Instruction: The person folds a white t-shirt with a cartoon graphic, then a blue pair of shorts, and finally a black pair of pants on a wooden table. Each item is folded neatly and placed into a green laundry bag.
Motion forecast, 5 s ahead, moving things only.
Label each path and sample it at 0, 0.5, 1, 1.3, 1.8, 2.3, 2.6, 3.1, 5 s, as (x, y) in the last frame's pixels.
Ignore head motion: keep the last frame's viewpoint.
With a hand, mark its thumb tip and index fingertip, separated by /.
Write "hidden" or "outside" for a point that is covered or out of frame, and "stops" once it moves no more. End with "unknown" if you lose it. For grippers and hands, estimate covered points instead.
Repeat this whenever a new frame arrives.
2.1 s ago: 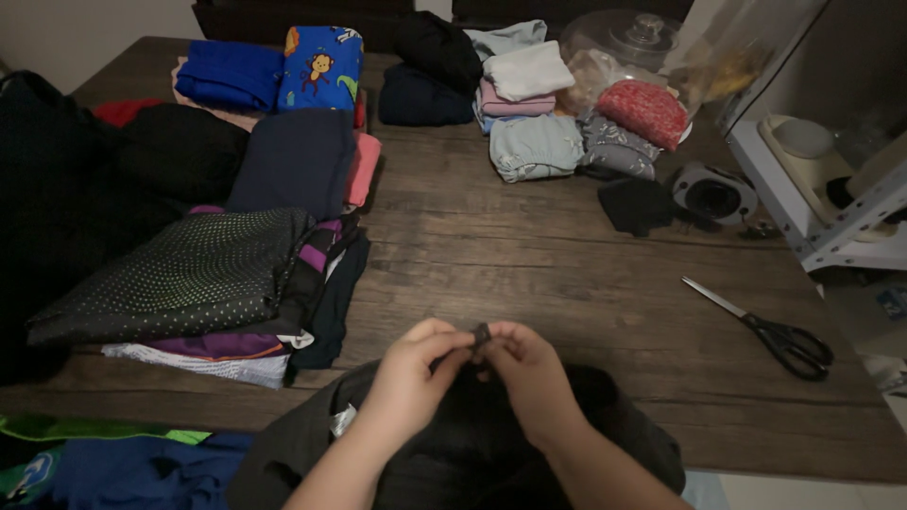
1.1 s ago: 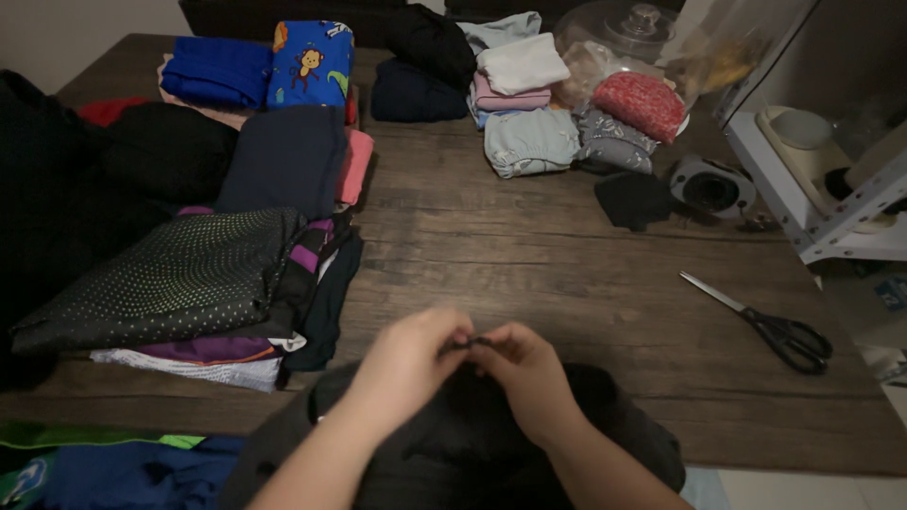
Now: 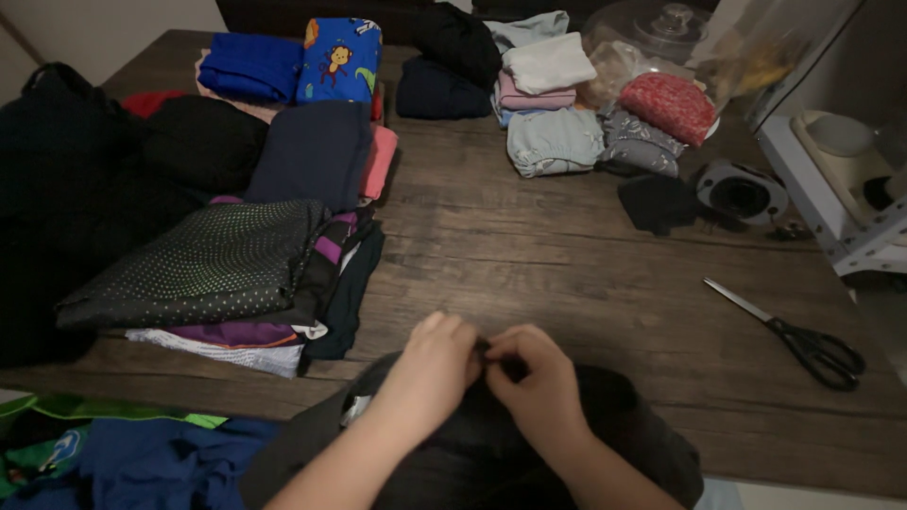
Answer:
black pants: (475, 442) (474, 442) (476, 438) (475, 438) (476, 440) (477, 442) (478, 441) (462, 439) (513, 460)
left hand: (473, 357)/(468, 357) (477, 347)/(480, 357) (457, 334)/(457, 342) (451, 331)/(447, 340) (457, 345)/(458, 346) (479, 360)/(451, 370) (474, 346)/(443, 357) (463, 371)/(475, 384) outside
right hand: (492, 363)/(490, 361) (497, 366)/(490, 364) (500, 374)/(489, 381) (494, 381)/(490, 384) (483, 382)/(503, 379) (489, 387)/(501, 384) (493, 399)/(506, 395) (464, 476)/(475, 461) unknown

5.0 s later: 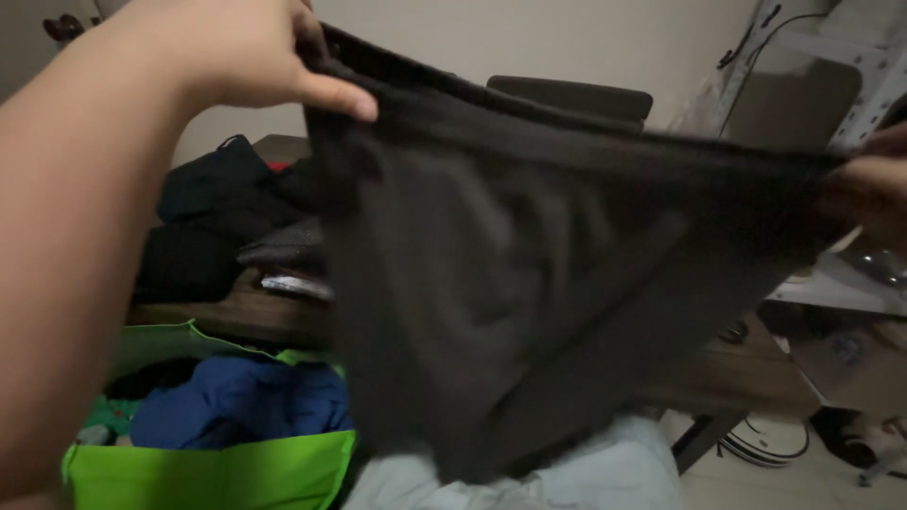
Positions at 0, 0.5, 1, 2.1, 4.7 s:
black pants: (531, 255) (603, 296) (605, 295) (578, 289) (492, 254)
left hand: (373, 118)/(311, 48) (424, 193)/(397, 172) (720, 499)/outside (655, 57)/(643, 109) (457, 189)/(492, 162)

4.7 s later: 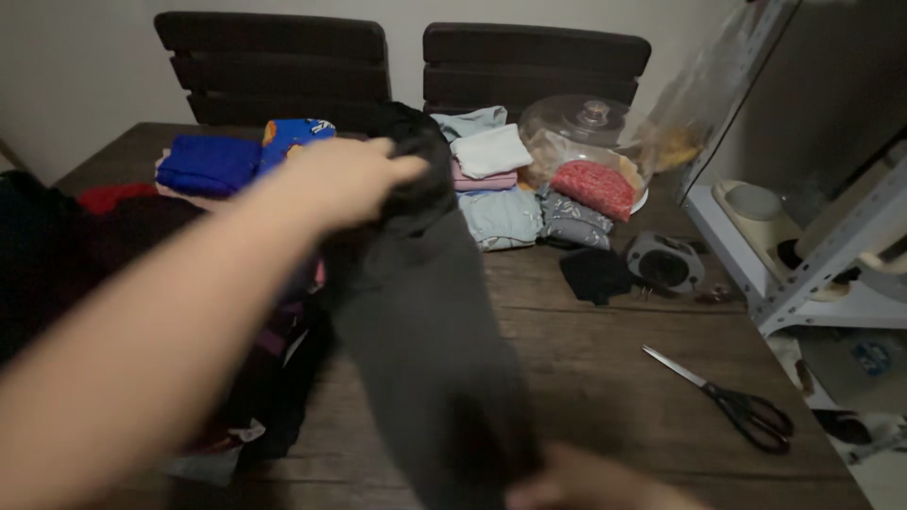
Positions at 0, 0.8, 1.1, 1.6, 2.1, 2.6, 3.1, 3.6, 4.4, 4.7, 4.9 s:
black pants: (425, 333) (468, 407) (479, 413) (478, 411) (478, 365) (453, 321) (446, 324) (440, 320) (440, 332) (441, 334) (448, 329)
left hand: (367, 230)/(421, 180) (463, 337)/(475, 324) (464, 365)/(490, 342) (474, 340)/(480, 330) (477, 342)/(490, 310) (462, 318)/(467, 304) (439, 301)/(462, 283) (438, 265)/(436, 254) (457, 295)/(453, 288) (444, 305)/(445, 291) (438, 301)/(438, 282)
right hand: (516, 492)/(483, 456) (503, 463)/(489, 460) (519, 453)/(502, 451) (530, 421)/(517, 434) (517, 335)/(513, 340) (469, 383)/(455, 332) (460, 385)/(457, 340) (461, 384)/(449, 333) (454, 335)/(446, 315) (442, 330)/(448, 329) (441, 347)/(445, 331)

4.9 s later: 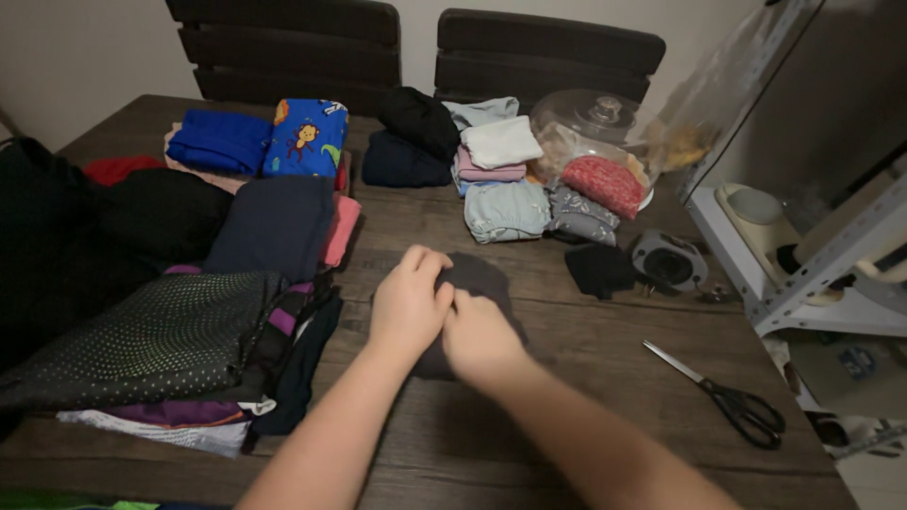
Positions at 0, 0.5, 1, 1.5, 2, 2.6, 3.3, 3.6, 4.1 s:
black pants: (453, 315) (456, 319) (453, 317) (466, 325) (460, 331) (460, 336) (454, 319) (386, 212) (9, 53)
left hand: (446, 286)/(447, 267) (456, 302)/(463, 289) (478, 317)/(483, 305) (440, 360)/(449, 331) (408, 360)/(425, 358) (437, 332)/(395, 307) (434, 339)/(379, 283) (295, 253)/(243, 164) outside
right hand: (445, 332)/(449, 317) (452, 332)/(461, 331) (451, 342)/(455, 333) (458, 369)/(451, 353) (508, 363)/(510, 351) (520, 327)/(506, 323) (503, 342)/(489, 317) (435, 269)/(498, 184) outside

